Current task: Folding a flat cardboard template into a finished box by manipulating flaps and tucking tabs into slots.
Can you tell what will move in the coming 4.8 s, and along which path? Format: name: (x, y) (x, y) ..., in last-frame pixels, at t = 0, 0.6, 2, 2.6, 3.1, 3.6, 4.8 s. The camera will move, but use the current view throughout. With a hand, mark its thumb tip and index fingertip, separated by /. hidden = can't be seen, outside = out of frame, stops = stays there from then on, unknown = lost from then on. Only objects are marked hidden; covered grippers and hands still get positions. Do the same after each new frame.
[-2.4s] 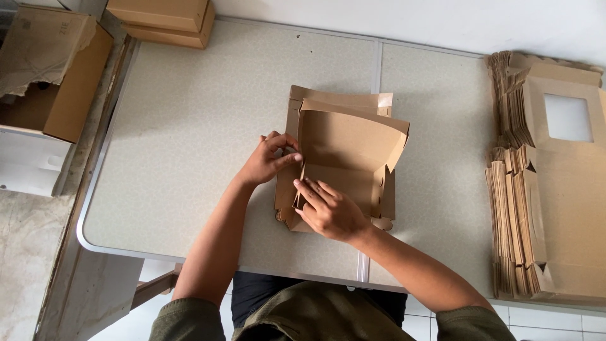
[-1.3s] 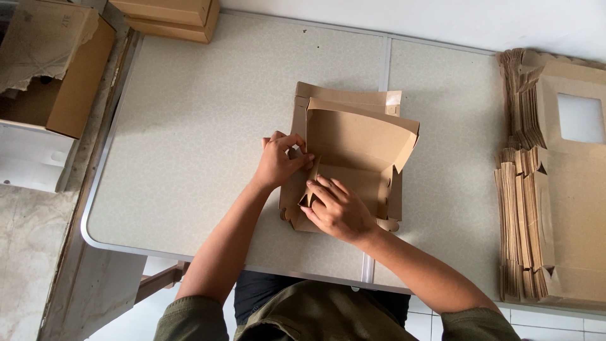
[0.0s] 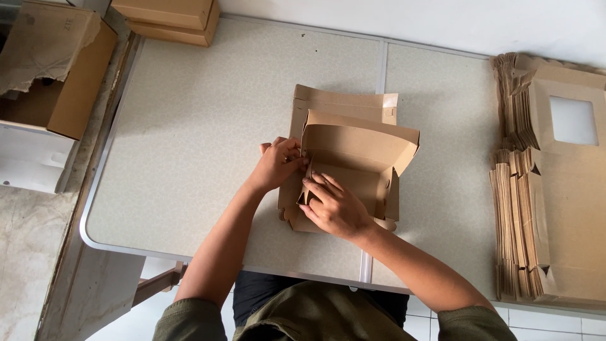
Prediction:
left hand: (305, 161)/(303, 152) (300, 161)/(307, 156) (306, 160)/(304, 156) (308, 184)/(314, 158) (301, 179)/(317, 149) (311, 196)/(316, 147) (314, 189)/(321, 146)
right hand: (303, 205)/(314, 203) (303, 204)/(312, 201) (380, 181)/(421, 161) (402, 177)/(404, 157) (395, 176)/(395, 156) (395, 173)/(393, 153) (369, 195)/(379, 169)

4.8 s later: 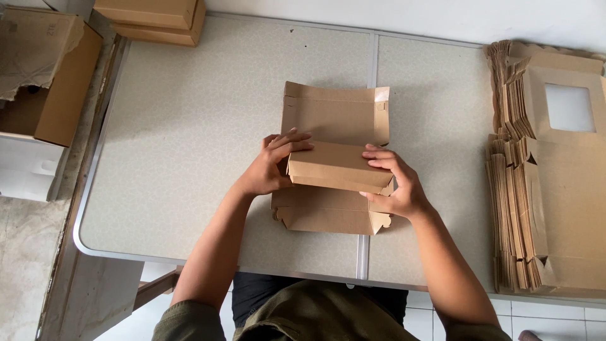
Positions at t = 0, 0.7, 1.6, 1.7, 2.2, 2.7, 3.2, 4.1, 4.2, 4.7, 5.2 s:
brown cardboard box with hinged lid: (339, 168) (334, 176) (330, 176) (331, 176) (334, 175) (333, 176) (334, 166) (334, 167) (335, 167) (334, 167) (335, 154)
left hand: (305, 188)/(311, 145) (304, 205)/(312, 148) (301, 206)/(312, 142) (303, 207)/(312, 142) (305, 209)/(308, 151) (305, 208)/(309, 150) (305, 200)/(309, 147) (305, 200)/(307, 147) (307, 200)/(305, 146) (294, 155)/(284, 165) (287, 145)/(281, 151)
right hand: (361, 193)/(370, 166) (358, 212)/(352, 187) (321, 201)/(333, 189) (313, 199)/(327, 188) (325, 202)/(340, 191) (356, 208)/(367, 187) (372, 173)/(385, 187) (376, 146)/(384, 160) (378, 151)/(385, 166) (377, 152)/(383, 168) (378, 154)/(394, 167)

